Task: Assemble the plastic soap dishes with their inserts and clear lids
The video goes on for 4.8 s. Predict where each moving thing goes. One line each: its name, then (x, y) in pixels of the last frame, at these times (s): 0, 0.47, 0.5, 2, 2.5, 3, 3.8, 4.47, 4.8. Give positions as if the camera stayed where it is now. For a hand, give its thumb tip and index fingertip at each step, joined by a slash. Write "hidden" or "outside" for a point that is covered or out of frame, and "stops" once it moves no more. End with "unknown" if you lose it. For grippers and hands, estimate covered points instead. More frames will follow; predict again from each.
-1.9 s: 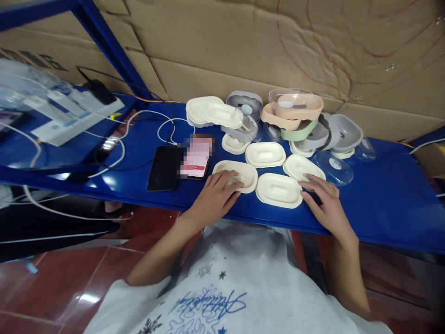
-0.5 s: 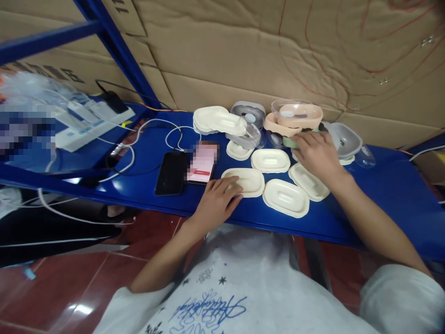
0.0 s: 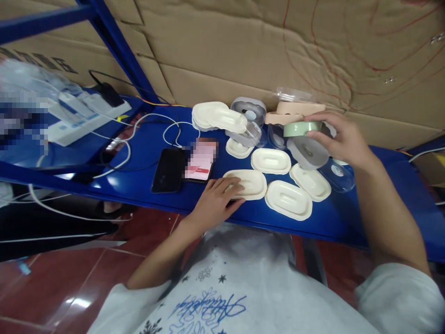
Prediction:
green soap dish insert: (303, 128) (255, 173) (254, 174) (248, 184) (246, 182) (248, 186) (248, 185) (242, 190) (244, 191)
lavender-gray soap dish insert: (308, 151) (306, 179) (306, 179) (302, 181) (297, 159) (281, 162) stops
clear lid with sticker: (339, 174) (339, 174) (339, 174) (339, 174) (339, 174) (334, 173) (352, 186) (242, 184) (244, 185)
left hand: (242, 198)/(244, 190) (242, 199)/(241, 173) (242, 199)/(241, 173) (239, 200)/(245, 192) (240, 198)/(243, 189) (240, 201)/(246, 191) (241, 201)/(242, 176) (243, 205)/(236, 167) (242, 205)/(240, 172)
right hand: (306, 133)/(304, 121) (253, 200)/(243, 184) (251, 203)/(240, 186) (305, 204)/(300, 190) (298, 174)/(291, 161) (341, 191)/(348, 175) (349, 202)/(359, 188) (263, 204)/(252, 186) (263, 206)/(251, 190)

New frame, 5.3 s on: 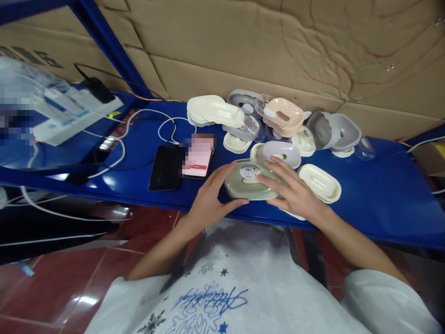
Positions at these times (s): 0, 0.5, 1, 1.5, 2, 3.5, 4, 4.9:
green soap dish insert: (250, 184) (370, 187) (368, 175) stops
lavender-gray soap dish insert: (280, 154) (280, 154) (279, 155) (257, 185) (260, 187) (254, 189) (259, 195) (384, 207)
cream soap dish base: (293, 212) (291, 200) (259, 191) (258, 203) (263, 202) hidden hidden hidden
clear lid with sticker: (251, 175) (378, 182) (377, 169) stops
clear lid with sticker: (249, 124) (249, 124) (249, 124) (249, 124) (247, 125) (256, 182) (261, 188) (389, 204)
left hand: (248, 200)/(236, 161) (274, 217)/(285, 207) (252, 208)/(255, 193) (251, 205)/(258, 190) (251, 204)/(257, 191) (250, 203)/(247, 166) (252, 210)/(253, 172) (257, 198)/(264, 172)
right hand: (266, 199)/(259, 177) (360, 198)/(390, 182) (295, 175)/(288, 162) (266, 207)/(258, 198) (246, 144)/(247, 122) (259, 206)/(249, 177) (262, 212)/(254, 186) (338, 207)/(346, 190)

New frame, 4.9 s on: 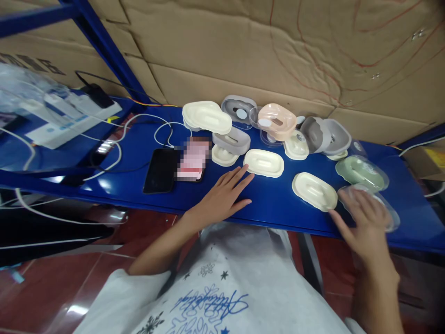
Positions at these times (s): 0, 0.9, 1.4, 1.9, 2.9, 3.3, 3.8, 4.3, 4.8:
lavender-gray soap dish insert: (232, 140) (224, 140) (247, 176) (248, 182) (249, 187) (240, 188) (264, 192) (325, 170) (319, 170)
cream soap dish base: (314, 191) (247, 186) (250, 195) (253, 199) (254, 205) hidden hidden hidden hidden
cream soap dish base: (264, 162) (264, 162) (264, 162) (264, 162) (264, 162) (264, 162) (264, 162) (271, 162) (264, 183)
cream soap dish base: (225, 156) (225, 156) (225, 156) (225, 156) (225, 156) (225, 156) (225, 156) (234, 170) (227, 165)
clear lid with sticker: (264, 119) (264, 119) (264, 119) (264, 119) (258, 180) (246, 182) (268, 187) (327, 166) (323, 165)
left hand: (251, 200)/(257, 175) (240, 201)/(243, 182) (241, 199)/(248, 181) (240, 198)/(249, 192) (241, 202)/(245, 185) (243, 203)/(247, 181) (241, 195)/(244, 177) (234, 184)/(237, 180) (243, 202)/(253, 193)
right hand: (331, 210)/(338, 192) (235, 151)/(233, 142) (265, 197)/(257, 184) (264, 205)/(255, 194) (267, 165)/(260, 159) (251, 210)/(240, 185) (272, 208)/(264, 191) (292, 180)/(285, 166) (272, 158)/(266, 142)

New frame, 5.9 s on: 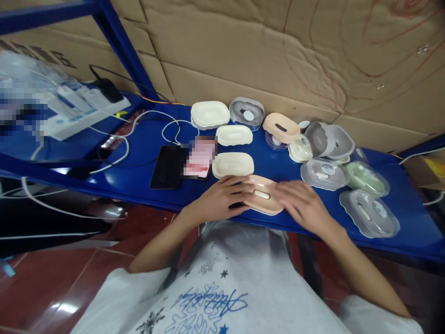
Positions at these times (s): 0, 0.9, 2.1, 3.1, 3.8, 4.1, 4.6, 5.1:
peach soap dish insert: (262, 194) (263, 198) (262, 197) (264, 157) (260, 156) stops
cream soap dish base: (233, 165) (233, 165) (233, 165) (251, 186) stops
clear lid with sticker: (276, 141) (282, 170) (267, 195) (262, 152) stops
left hand: (249, 207)/(256, 201) (248, 207)/(260, 182) (247, 203)/(261, 194) (246, 201)/(253, 193) (256, 168)/(253, 145) (256, 164)/(265, 152) (257, 161)/(266, 155) (255, 163)/(265, 151)
right hand: (280, 198)/(269, 188) (306, 172)/(294, 167) (269, 220)/(266, 202) (292, 148)/(286, 142) (267, 170)/(268, 142) (270, 168)/(271, 146) (268, 169)/(271, 146) (270, 165)/(268, 143)

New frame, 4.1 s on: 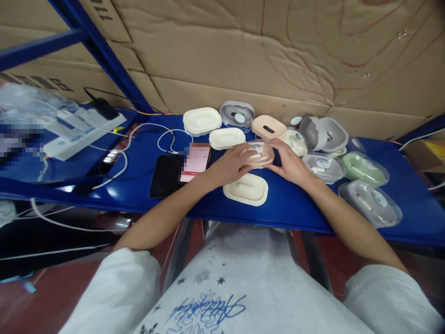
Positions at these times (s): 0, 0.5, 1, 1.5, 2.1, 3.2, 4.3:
cream soap dish base: (245, 188) (245, 188) (245, 188) (252, 193) (257, 189) (263, 191) (262, 181)
clear lid with sticker: (239, 118) (239, 118) (239, 118) (239, 118) (239, 118) (239, 118) (285, 171)
left hand: (250, 165)/(258, 152) (251, 162)/(259, 155) (250, 164)/(258, 152) (259, 205)/(260, 198) (254, 204)/(270, 190) (259, 206)/(265, 196) (259, 201)/(256, 187)
right hand: (264, 167)/(263, 145) (263, 168)/(264, 146) (264, 165)/(261, 143) (289, 146)/(296, 141) (297, 144)/(300, 136) (293, 146)/(293, 139) (297, 180)/(291, 173)

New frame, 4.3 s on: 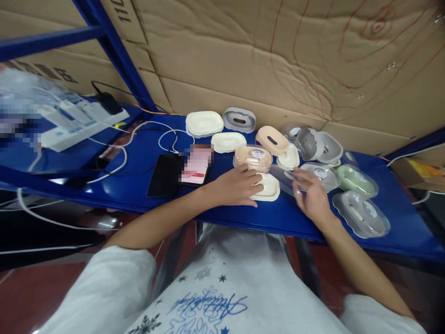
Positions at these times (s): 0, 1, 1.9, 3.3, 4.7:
lavender-gray soap dish insert: (239, 120) (245, 141) (253, 200) (251, 203) (241, 134)
cream soap dish base: (261, 186) (251, 195) (252, 216) hidden hidden
clear lid with sticker: (285, 178) (287, 184) (287, 184) (254, 199) (243, 128)
left hand: (258, 206)/(256, 192) (231, 153)/(232, 144) (246, 216)/(247, 207) (246, 221)/(250, 184) (216, 143)/(218, 139)
right hand: (295, 187)/(290, 180) (270, 212)/(259, 204) (267, 222)/(260, 209) (258, 224)/(246, 209) (286, 175)/(284, 166)

